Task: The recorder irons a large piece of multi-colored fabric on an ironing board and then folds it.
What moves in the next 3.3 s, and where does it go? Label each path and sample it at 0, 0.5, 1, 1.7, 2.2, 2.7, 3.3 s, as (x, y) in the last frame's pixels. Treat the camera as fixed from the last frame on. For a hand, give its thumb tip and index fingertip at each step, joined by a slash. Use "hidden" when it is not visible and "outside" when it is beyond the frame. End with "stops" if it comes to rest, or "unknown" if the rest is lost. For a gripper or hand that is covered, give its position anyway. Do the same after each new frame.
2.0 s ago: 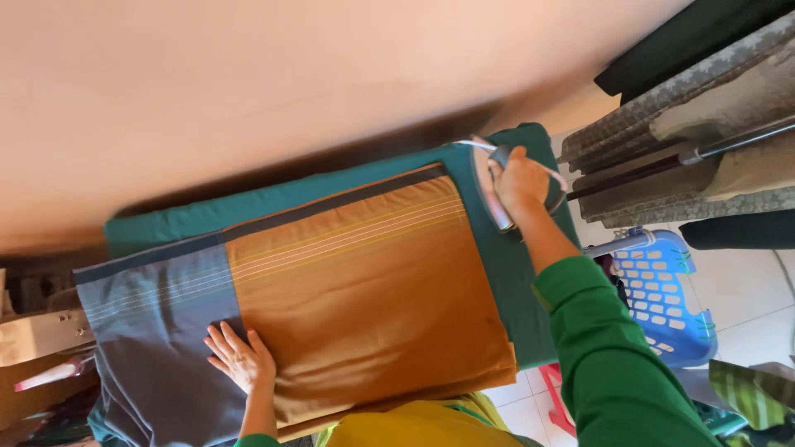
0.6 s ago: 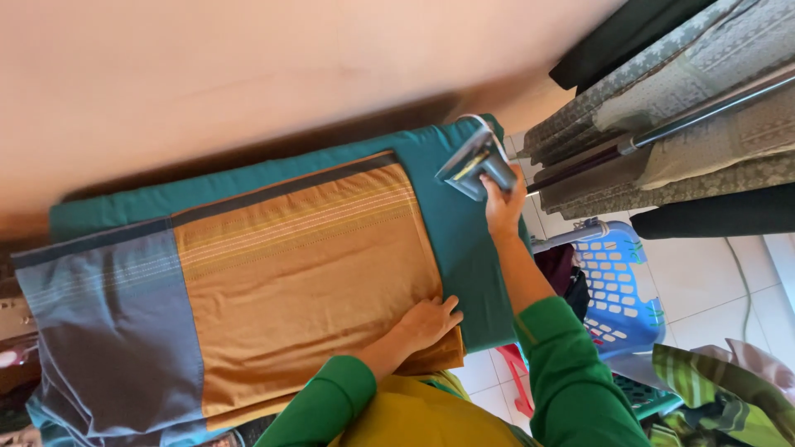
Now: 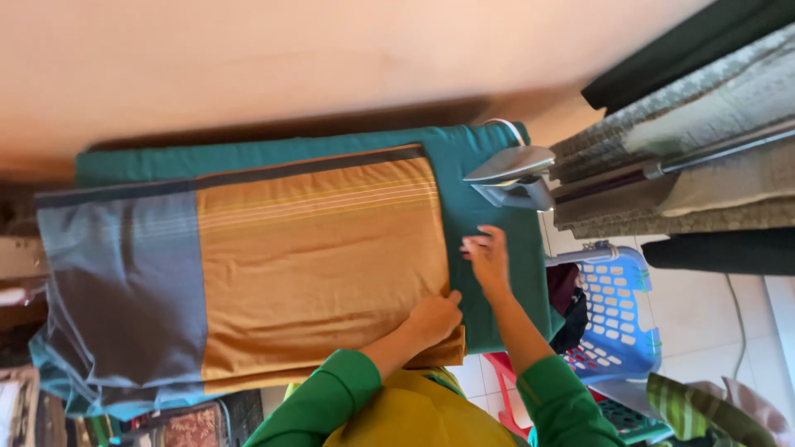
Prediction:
orange, olive and grey striped fabric: (255, 273) (211, 303) (151, 332) (19, 439) outside outside outside
left hand: (446, 316)/(443, 318) (368, 360)/(347, 370) (226, 418)/(223, 407) (155, 439)/(163, 428) (283, 441)/(299, 436) outside outside
right hand: (469, 242)/(482, 227) (380, 223)/(379, 208) (285, 366)/(271, 320) outside outside unknown

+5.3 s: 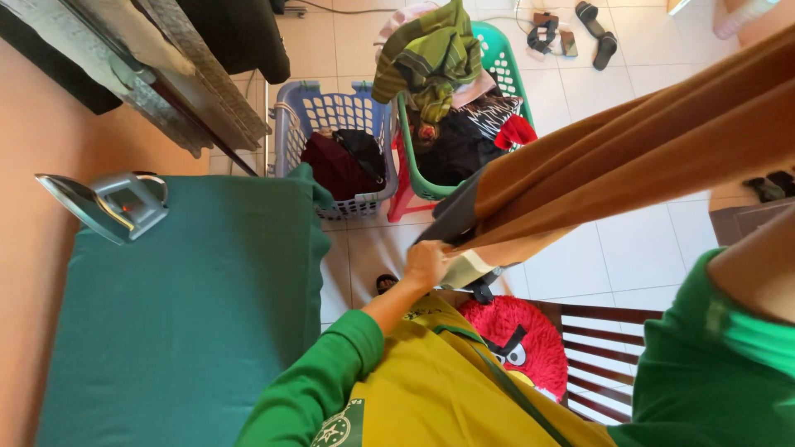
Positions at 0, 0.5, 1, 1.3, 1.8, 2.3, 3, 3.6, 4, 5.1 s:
orange, olive and grey striped fabric: (596, 168) (502, 215) (491, 319) (395, 345) (336, 355) (309, 378) (129, 434) (174, 417) (169, 420) outside
left hand: (454, 254)/(449, 250) (300, 185)/(308, 175) (276, 244)/(295, 251) (330, 373)/(328, 378) outside outside outside outside (107, 395)/(100, 388) (133, 328)/(132, 322)

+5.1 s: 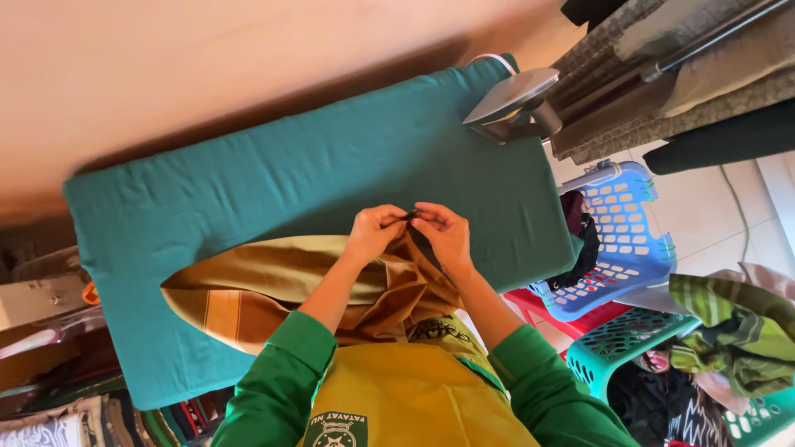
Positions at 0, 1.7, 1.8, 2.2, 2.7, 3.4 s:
orange, olive and grey striped fabric: (317, 286) (583, 326) (583, 327) (433, 408) (323, 435) (349, 416)
left hand: (404, 223)/(408, 219) (310, 349)/(327, 333) (301, 362)/(316, 342) outside unknown

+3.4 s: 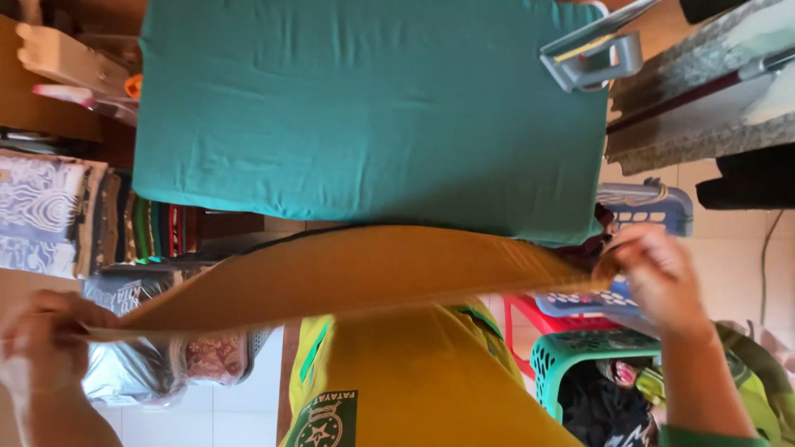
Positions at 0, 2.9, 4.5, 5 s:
orange, olive and grey striped fabric: (366, 276) outside (396, 64) (374, 129)
left hand: (68, 319)/(83, 331) (51, 254)/(67, 245) outside (193, 222)/(178, 215)
right hand: (617, 256)/(613, 253) outside outside (547, 275)/(546, 271)

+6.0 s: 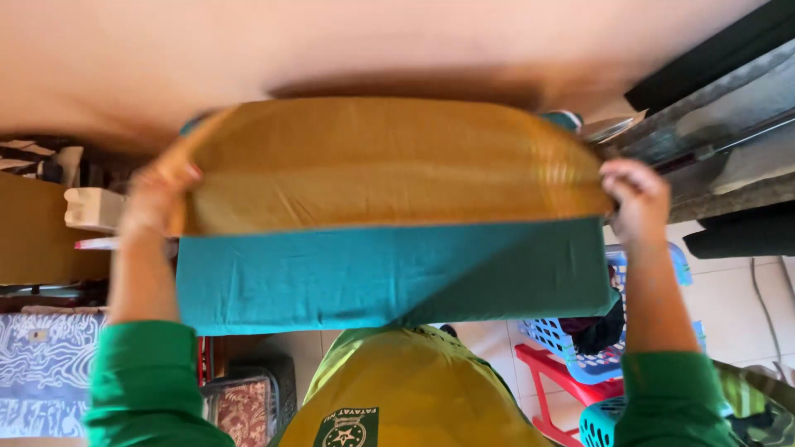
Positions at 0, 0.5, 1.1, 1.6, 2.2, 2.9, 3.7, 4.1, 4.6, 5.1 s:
grey clothes iron: (611, 132) (611, 132) (611, 132) (611, 132) (608, 153) (555, 216) (559, 253) (536, 198) (519, 238) (397, 195)
orange, olive and grey striped fabric: (391, 165) (401, 204) (401, 214) (393, 211) stops
left hand: (197, 169)/(191, 164) (271, 279)/(271, 277) (270, 290)/(251, 283) (429, 274)/(428, 243) (452, 270)/(445, 238) (438, 268)/(426, 241) (415, 259)/(398, 237) (409, 259)/(393, 237) (379, 257)/(361, 235) (357, 248)/(348, 220)
right hand: (606, 181)/(608, 168) (547, 265)/(545, 255) (548, 274)/(557, 262) (484, 239)/(499, 207) (597, 174)/(602, 170) (495, 257)/(512, 240) (491, 295)/(507, 281) (485, 217)/(505, 204) (493, 266)/(516, 259) (408, 227)/(425, 214)

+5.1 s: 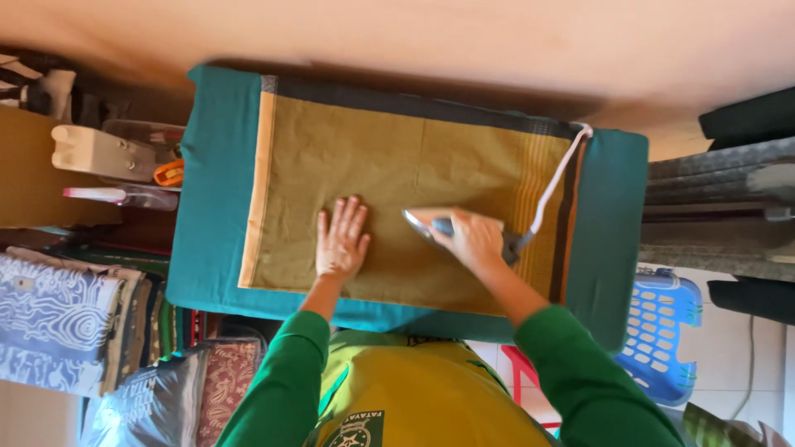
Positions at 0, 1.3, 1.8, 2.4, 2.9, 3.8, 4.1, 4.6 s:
grey clothes iron: (453, 228) (357, 269) (430, 251) (299, 202) (242, 186) (216, 234) (216, 259) (218, 297)
orange, olive and grey striped fabric: (410, 196) (410, 196) (410, 196) (406, 201) (403, 202) (394, 200) (381, 201) (376, 197)
left hand: (369, 238)/(364, 206) (291, 230)/(278, 206) (274, 207)/(244, 198) (262, 190)/(257, 191) (254, 228)/(256, 229) (251, 271)/(251, 270) (244, 284)/(238, 284) (210, 299)/(207, 301)
right hand: (431, 230)/(452, 219) (343, 283)/(359, 263) (429, 251)/(458, 248) (312, 206)/(335, 196) (260, 188)/(284, 178) (234, 235)/(257, 221) (231, 261)/(256, 243) (241, 309)/(258, 288)

